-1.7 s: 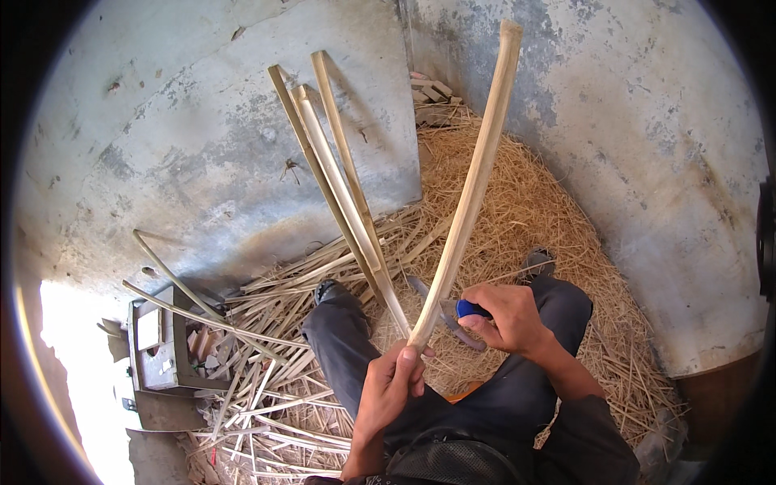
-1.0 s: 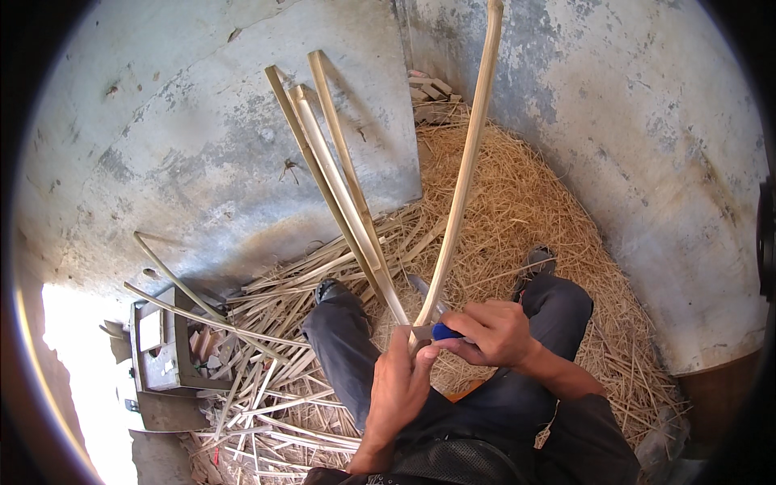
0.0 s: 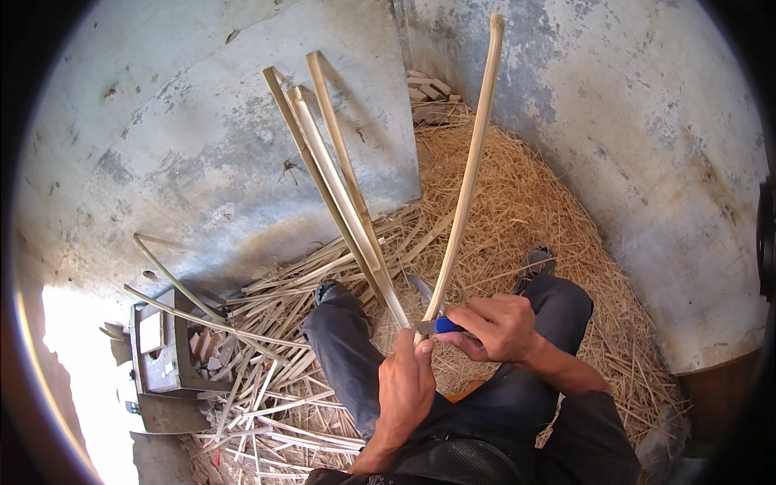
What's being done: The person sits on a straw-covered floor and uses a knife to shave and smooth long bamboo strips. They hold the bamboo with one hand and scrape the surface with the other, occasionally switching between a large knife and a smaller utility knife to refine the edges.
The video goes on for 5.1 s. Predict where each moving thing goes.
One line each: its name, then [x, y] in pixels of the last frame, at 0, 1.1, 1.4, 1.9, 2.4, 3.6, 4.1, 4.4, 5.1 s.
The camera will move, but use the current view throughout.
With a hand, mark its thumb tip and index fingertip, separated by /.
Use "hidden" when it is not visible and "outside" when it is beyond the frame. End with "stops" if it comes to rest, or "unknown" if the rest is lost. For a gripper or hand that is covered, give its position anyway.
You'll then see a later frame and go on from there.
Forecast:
long pale bamboo strip: [464, 200] [474, 207] [477, 202] [476, 201] [474, 208] [465, 223] [465, 209] [466, 211] [470, 221]
blue utility knife: [449, 325] [468, 316] [454, 329] [456, 321] [469, 304] [458, 320] [450, 327] [458, 314] [466, 305]
left hand: [428, 340]/[421, 344] [413, 347]/[427, 345] [428, 343]/[428, 327] [430, 337]/[425, 320] [425, 343]/[426, 335] [418, 354]/[431, 359] [426, 343]/[431, 353] [425, 344]/[429, 355] [427, 352]/[428, 361]
right hand: [442, 337]/[452, 314] [454, 326]/[465, 305] [442, 341]/[454, 320] [445, 331]/[459, 311] [454, 318]/[470, 297] [451, 329]/[461, 308] [441, 338]/[452, 318] [445, 329]/[462, 309] [455, 317]/[469, 299]

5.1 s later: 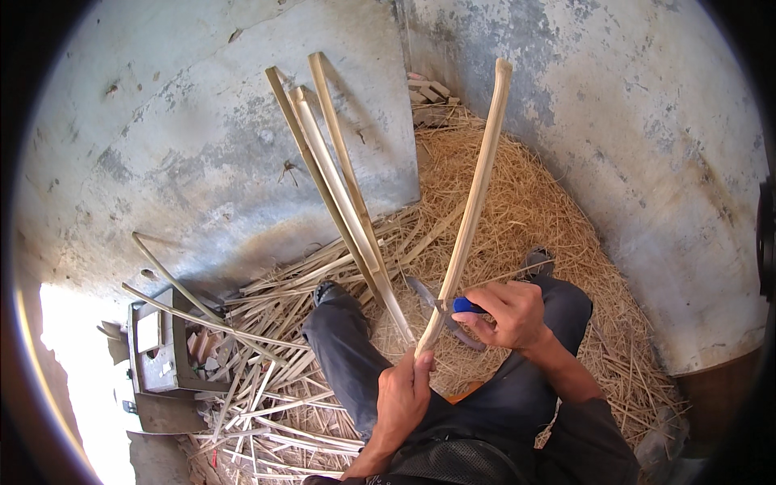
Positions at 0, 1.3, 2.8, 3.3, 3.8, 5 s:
long pale bamboo strip: [469, 222] [471, 221] [466, 229] [483, 216] [480, 215] [457, 271]
blue utility knife: [466, 306] [479, 302] [483, 316] [462, 335] [464, 328] [547, 220]
left hand: [426, 353]/[428, 362] [430, 339]/[440, 359] [421, 352]/[426, 373] [443, 345]/[437, 346] [455, 341]/[440, 336] [425, 376]/[417, 380]
right hand: [454, 317]/[469, 299] [466, 313]/[473, 293] [470, 324]/[481, 303] [450, 349]/[463, 324] [455, 339]/[467, 317] [532, 222]/[533, 217]

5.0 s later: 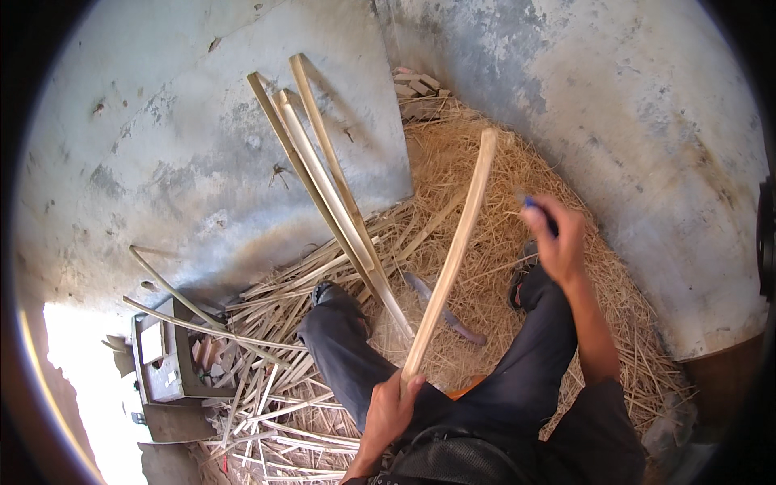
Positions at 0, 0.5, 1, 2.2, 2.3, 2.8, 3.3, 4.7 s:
long pale bamboo strip: [451, 267] [464, 226] [462, 223] [444, 222] [451, 221] [455, 213] [456, 212] [448, 219]
blue utility knife: [540, 211] [451, 329] [452, 322] [456, 321] [453, 322] [438, 340] [440, 334] [448, 323]
left hand: [422, 374]/[415, 378] [442, 342]/[426, 341] [438, 338]/[424, 344] [413, 340]/[420, 356] [418, 339]/[424, 354] [421, 346]/[432, 367] [419, 342]/[429, 370] [423, 339]/[416, 338]
right hand: [524, 214]/[526, 208] [442, 341]/[454, 320] [445, 332]/[458, 312] [447, 334]/[458, 313] [443, 338]/[454, 317] [432, 353]/[440, 331] [437, 345]/[445, 324] [441, 333]/[449, 315]

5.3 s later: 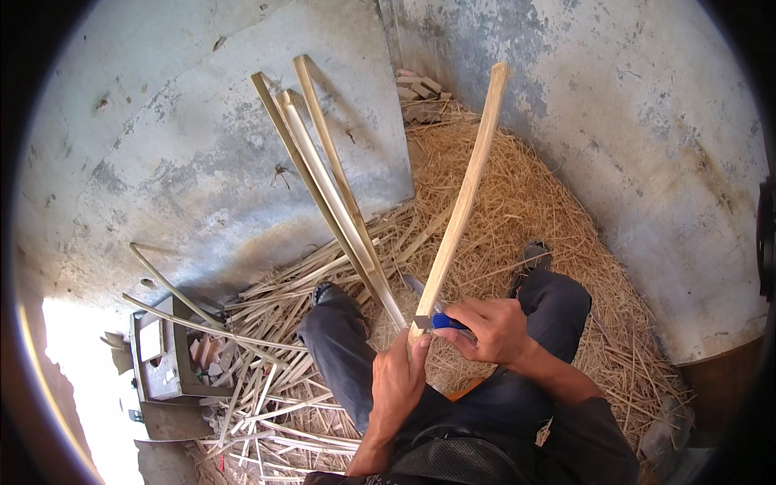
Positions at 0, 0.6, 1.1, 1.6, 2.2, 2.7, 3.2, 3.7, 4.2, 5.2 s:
long pale bamboo strip: [457, 224] [452, 242] [438, 252] [443, 270] [447, 255] [445, 217] [452, 219] [454, 236] [444, 245] [457, 258]
blue utility knife: [445, 321] [472, 267] [473, 229] [503, 163] [499, 173] [450, 317] [445, 316] [473, 267] [481, 216] [526, 178]
left hand: [427, 335]/[419, 338] [420, 354]/[412, 356] [405, 366]/[400, 370] [403, 385]/[401, 396] [403, 371]/[403, 388] [419, 342]/[408, 347] [426, 339]/[411, 350] [420, 353]/[411, 363] [412, 364]/[410, 369] [403, 377]/[408, 394]
right hand: [437, 334]/[446, 315] [463, 276]/[476, 260] [463, 238]/[474, 221] [489, 166]/[498, 159] [502, 174]/[493, 187] [438, 330]/[451, 307] [436, 330]/[450, 306] [462, 279]/[471, 261] [470, 226]/[481, 212] [524, 157]/[509, 173]

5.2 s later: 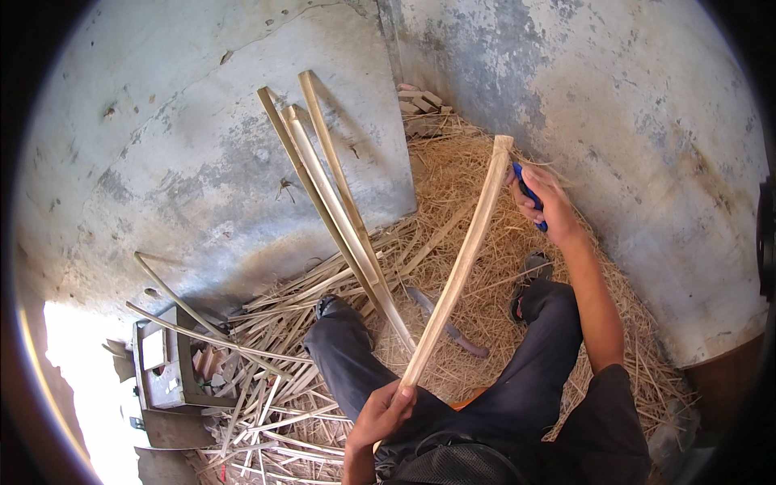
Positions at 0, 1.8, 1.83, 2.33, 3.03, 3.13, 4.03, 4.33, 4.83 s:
long pale bamboo strip: [461, 269] [462, 229] [463, 229] [481, 265] [468, 238] [468, 239] [468, 239] [466, 236] [458, 250]
blue utility knife: [526, 190] [448, 326] [448, 325] [538, 228] [453, 335] [452, 335] [450, 340] [450, 338] [465, 307]
left hand: [408, 386]/[413, 402] [424, 347]/[415, 331] [424, 347]/[414, 331] [430, 379]/[419, 362] [431, 359]/[413, 340] [429, 359]/[414, 341] [425, 362]/[426, 346] [425, 360]/[420, 345] [419, 369]/[415, 356]
right hand: [524, 171]/[510, 186] [440, 339]/[453, 319] [440, 339]/[454, 319] [518, 231]/[525, 223] [444, 347]/[453, 327] [443, 349]/[454, 326] [444, 356]/[451, 333] [443, 349]/[450, 330] [455, 321]/[464, 305]

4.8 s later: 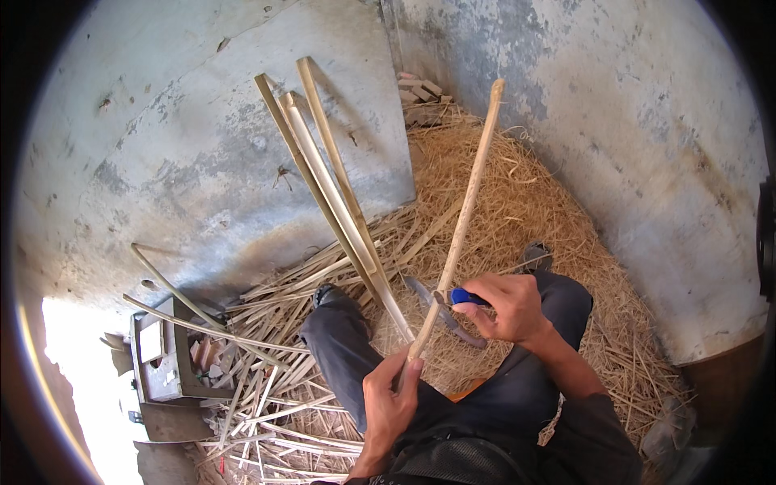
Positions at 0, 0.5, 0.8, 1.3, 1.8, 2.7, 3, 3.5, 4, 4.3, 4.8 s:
long pale bamboo strip: [458, 239] [445, 259] [397, 263] [413, 259] [451, 245] [429, 207] [428, 206] [424, 208] [421, 222] [435, 242] [415, 228]
blue utility knife: [464, 297] [492, 200] [493, 149] [483, 211] [487, 214] [432, 300] [430, 294] [430, 287] [432, 267] [485, 179] [454, 245]
left hand: [417, 360]/[414, 347] [405, 381]/[403, 369] [378, 375]/[401, 372] [394, 352]/[418, 366] [419, 336]/[438, 333] [415, 313]/[417, 321] [410, 310]/[413, 316] [405, 315]/[410, 319] [402, 327]/[408, 332] [411, 346]/[414, 352] [395, 334]/[411, 335]
right hand: [454, 311]/[464, 295] [478, 200]/[484, 198] [492, 155]/[490, 165] [481, 206]/[453, 192] [457, 230]/[451, 228] [429, 316]/[435, 289] [429, 309]/[433, 284] [425, 303]/[435, 279] [427, 279]/[437, 264] [471, 181]/[478, 174] [436, 258]/[445, 238]

